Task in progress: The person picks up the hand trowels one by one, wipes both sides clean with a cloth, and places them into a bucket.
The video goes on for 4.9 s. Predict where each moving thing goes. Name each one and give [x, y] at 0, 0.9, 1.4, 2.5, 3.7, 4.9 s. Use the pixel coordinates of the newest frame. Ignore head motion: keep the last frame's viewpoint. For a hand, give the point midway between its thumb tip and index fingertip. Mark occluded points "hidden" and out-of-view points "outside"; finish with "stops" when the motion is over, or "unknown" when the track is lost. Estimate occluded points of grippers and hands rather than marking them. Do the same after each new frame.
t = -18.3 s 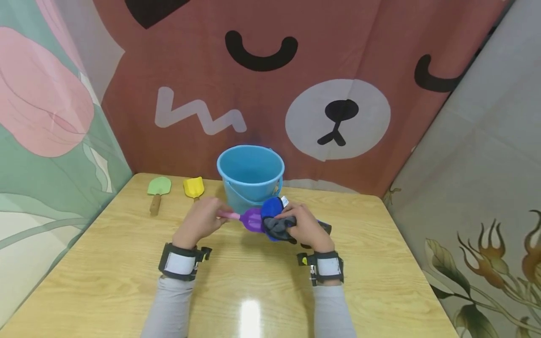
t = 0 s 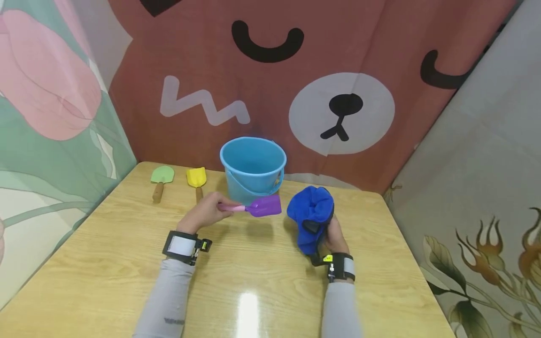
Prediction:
purple trowel with pink handle: [253, 207] [259, 166] [259, 162] hidden [242, 167] [242, 167]
yellow trowel with wooden handle: [197, 182] [197, 182] [197, 182] [197, 182] [199, 182] [243, 220]
blue and gray cloth: hidden [316, 228] [316, 227] [316, 227] [316, 228] [300, 204]
left hand: [240, 211] [247, 173] [250, 165] [254, 167] [199, 199] [226, 219]

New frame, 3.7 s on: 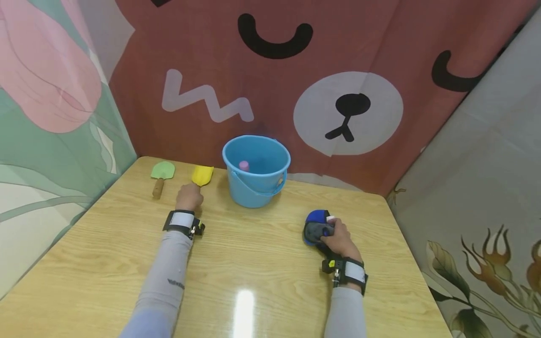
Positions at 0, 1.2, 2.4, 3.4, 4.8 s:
yellow trowel with wooden handle: [200, 180] [244, 221] hidden [241, 213] [241, 204]
blue and gray cloth: [318, 230] [303, 205] [262, 217] [263, 217] [278, 216]
left hand: [199, 198] [227, 219] [241, 214] [234, 212] [226, 206]
right hand: [328, 231] [309, 201] [265, 217] [266, 217] [282, 214]

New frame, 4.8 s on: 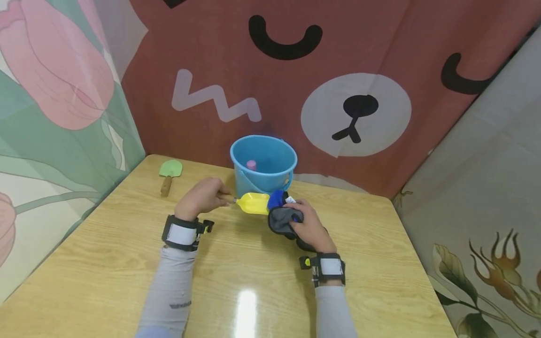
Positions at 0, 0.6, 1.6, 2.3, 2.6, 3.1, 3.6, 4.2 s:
yellow trowel with wooden handle: [249, 203] [255, 210] [256, 209] [257, 210] [255, 209] [254, 206] [252, 207] [259, 213]
left hand: [233, 204] [248, 209] [252, 209] [248, 208] [247, 206] [243, 205] [239, 207] [250, 211]

